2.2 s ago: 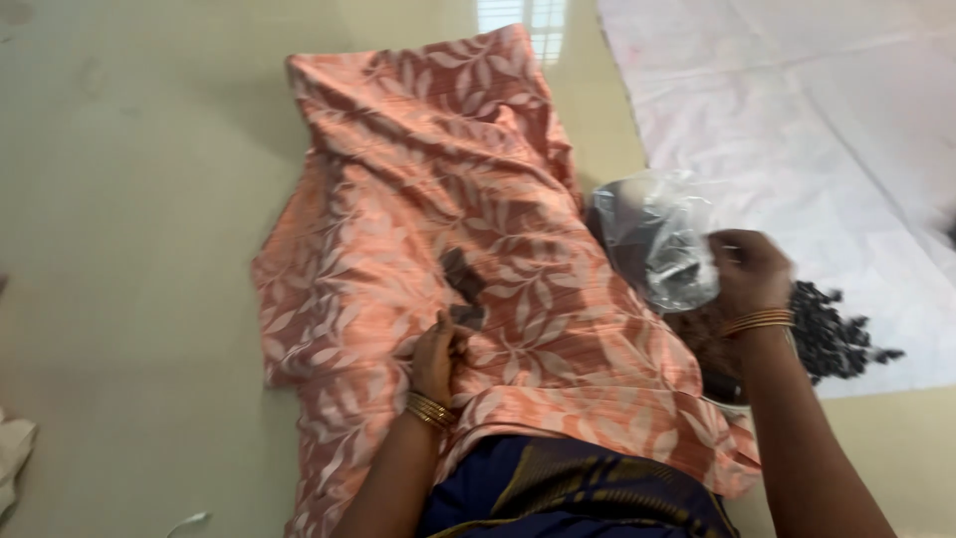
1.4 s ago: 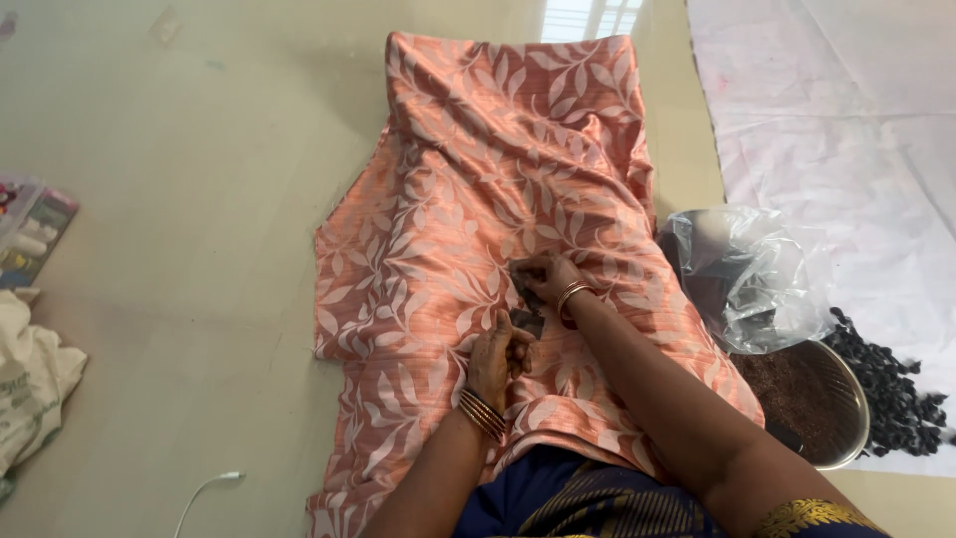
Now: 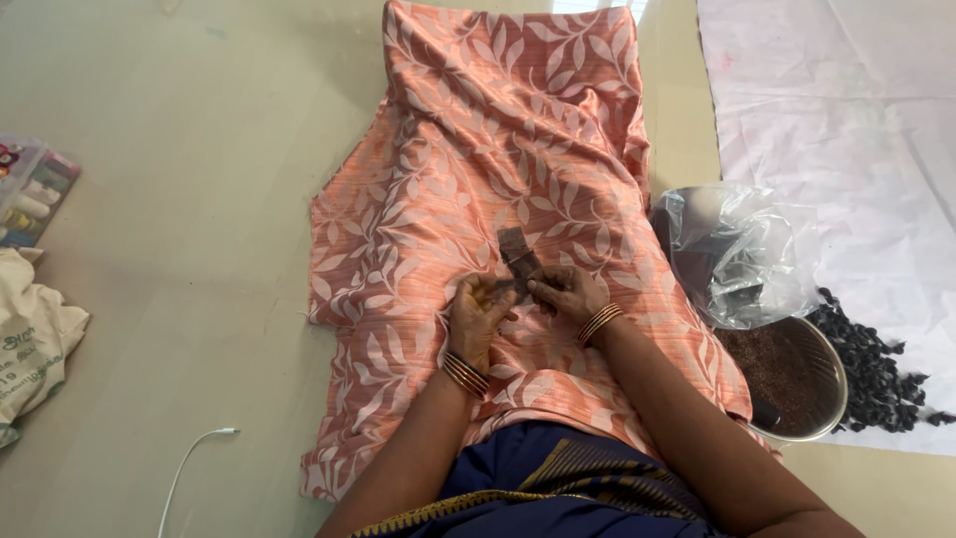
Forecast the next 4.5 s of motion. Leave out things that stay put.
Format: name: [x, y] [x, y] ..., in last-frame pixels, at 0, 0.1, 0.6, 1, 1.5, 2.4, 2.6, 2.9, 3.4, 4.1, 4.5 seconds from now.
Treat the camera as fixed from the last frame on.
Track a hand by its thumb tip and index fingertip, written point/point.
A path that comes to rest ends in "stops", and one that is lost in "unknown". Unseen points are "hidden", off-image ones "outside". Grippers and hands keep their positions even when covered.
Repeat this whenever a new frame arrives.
small dark brown wrapper square: [509, 285] [510, 286] [518, 278] [509, 288] [514, 294] [516, 294] [520, 302] [516, 302] [517, 309] [517, 299] [502, 303]
left hand: [508, 286]/[497, 279] [517, 297]/[496, 262] [519, 294]/[516, 289] [516, 293]/[514, 295] [509, 296]/[507, 293] [511, 295]/[512, 294] [522, 304]/[516, 299] [519, 314]/[515, 306] [524, 314]/[515, 311] [524, 308]/[519, 309] [515, 305]/[517, 304]
right hand: [529, 284]/[527, 287] [530, 284]/[527, 289] [534, 281]/[535, 286] [523, 293]/[516, 279] [525, 304]/[529, 301] [524, 301]/[530, 297] [523, 309]/[525, 305] [523, 310]/[525, 304] [521, 313]/[521, 306] [529, 296]/[530, 296] [712, 269]/[714, 266]

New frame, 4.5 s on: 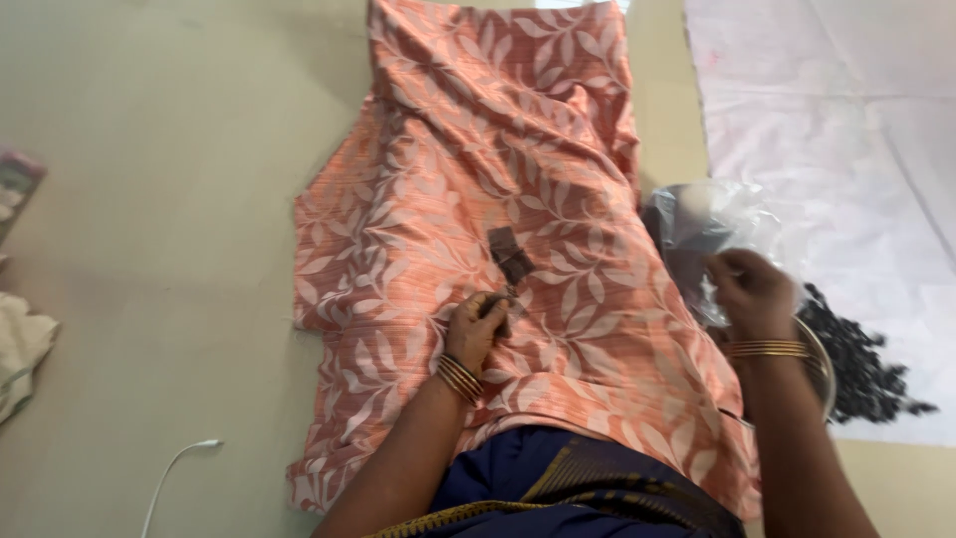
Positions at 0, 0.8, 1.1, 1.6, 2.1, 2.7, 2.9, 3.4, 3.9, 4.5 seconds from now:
small dark brown wrapper square: [494, 303] [506, 312] [507, 313] [519, 317] [517, 320] [515, 321] [515, 320] [516, 321] [509, 315] [508, 316]
left hand: [507, 306]/[510, 305] [504, 312]/[513, 300] [505, 314]/[515, 301] [513, 321]/[526, 306] [514, 328]/[525, 312] [511, 326]/[524, 310] [510, 327]/[523, 310] [511, 324]/[525, 310] [503, 321]/[516, 308] [503, 323]/[513, 309]
right hand: [704, 267]/[706, 264] [735, 364]/[743, 359] [748, 358]/[765, 360] [556, 298]/[557, 293] [516, 311]/[516, 308] [529, 316]/[510, 306] [524, 317]/[507, 306] [538, 293]/[525, 288] [730, 349]/[745, 344] [734, 354]/[743, 349]

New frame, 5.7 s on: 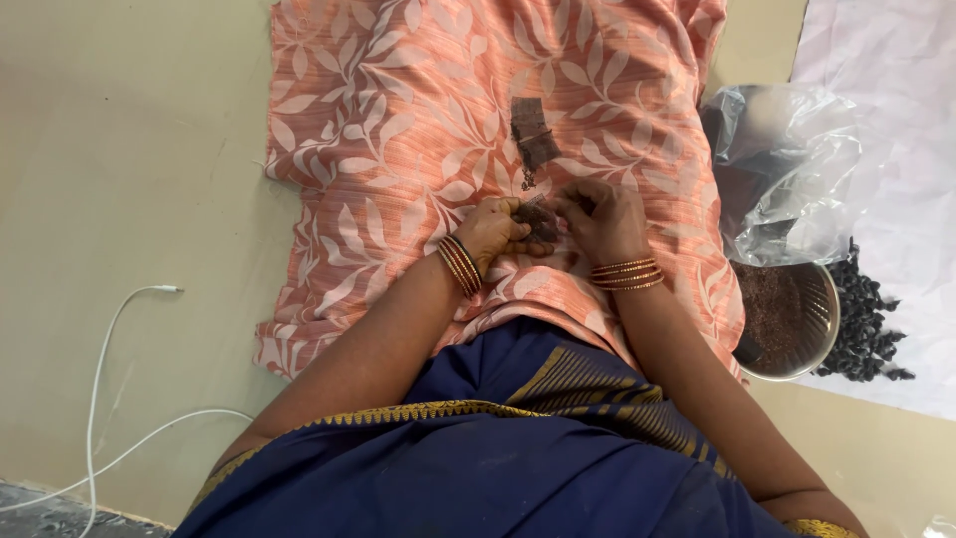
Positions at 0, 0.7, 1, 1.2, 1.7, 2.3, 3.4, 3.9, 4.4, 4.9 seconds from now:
left hand: [531, 228]/[550, 214] [533, 221]/[547, 216] [534, 225]/[545, 220] [536, 224]/[549, 215] [536, 218]/[537, 207] [537, 221]/[534, 207] [561, 237]/[554, 207] [545, 218]/[540, 209] [530, 213]/[530, 203] [539, 215]/[542, 201]
right hand: [556, 201]/[560, 199] [568, 208]/[559, 198] [572, 224]/[552, 207] [568, 228]/[559, 215] [552, 235]/[545, 218] [554, 232]/[556, 221] [559, 213]/[563, 202] [555, 215]/[555, 205] stops

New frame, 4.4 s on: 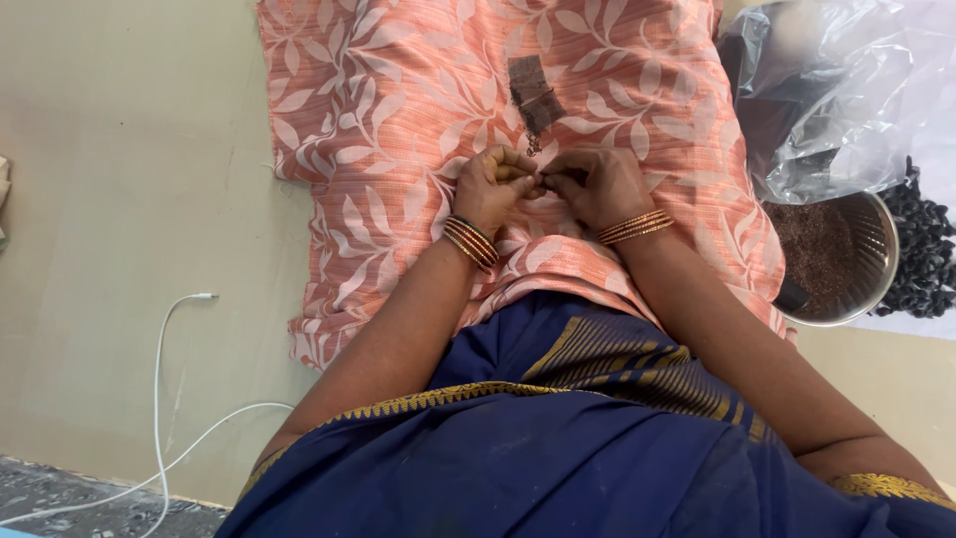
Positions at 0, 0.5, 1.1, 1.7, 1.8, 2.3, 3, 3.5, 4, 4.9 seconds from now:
left hand: [532, 178]/[530, 167] [541, 179]/[542, 164] [546, 196]/[551, 178] [541, 168]/[537, 164] [541, 166]/[537, 163] [544, 159]/[538, 156] [537, 161]/[534, 166] [531, 157]/[527, 167] [533, 155]/[528, 168] [541, 156]/[531, 171]
right hand: [552, 180]/[549, 171] [557, 180]/[545, 167] [548, 184]/[572, 152] [544, 181]/[541, 174] [545, 181]/[543, 174] [550, 167]/[555, 191] [555, 177]/[549, 179] [537, 182]/[539, 170] [535, 185]/[542, 176] [533, 175]/[539, 186]

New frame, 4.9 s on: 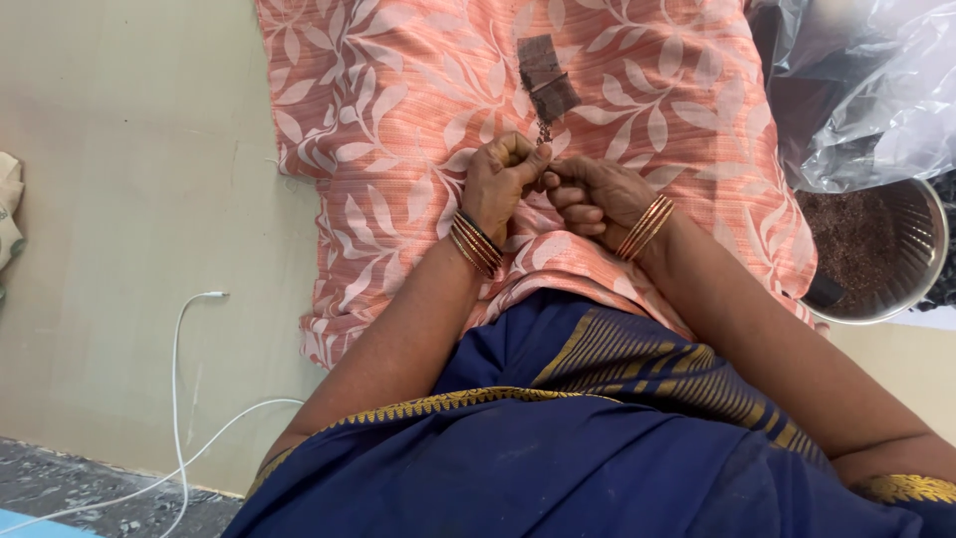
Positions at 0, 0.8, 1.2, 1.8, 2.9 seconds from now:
left hand: [548, 147]/[538, 163] [541, 147]/[531, 165] [542, 146]/[535, 175] [506, 130]/[522, 166] [491, 141]/[525, 173]
right hand: [540, 168]/[547, 178] [544, 166]/[545, 177] [549, 178]/[545, 166] [857, 124]/[859, 112] [821, 86]/[827, 85]

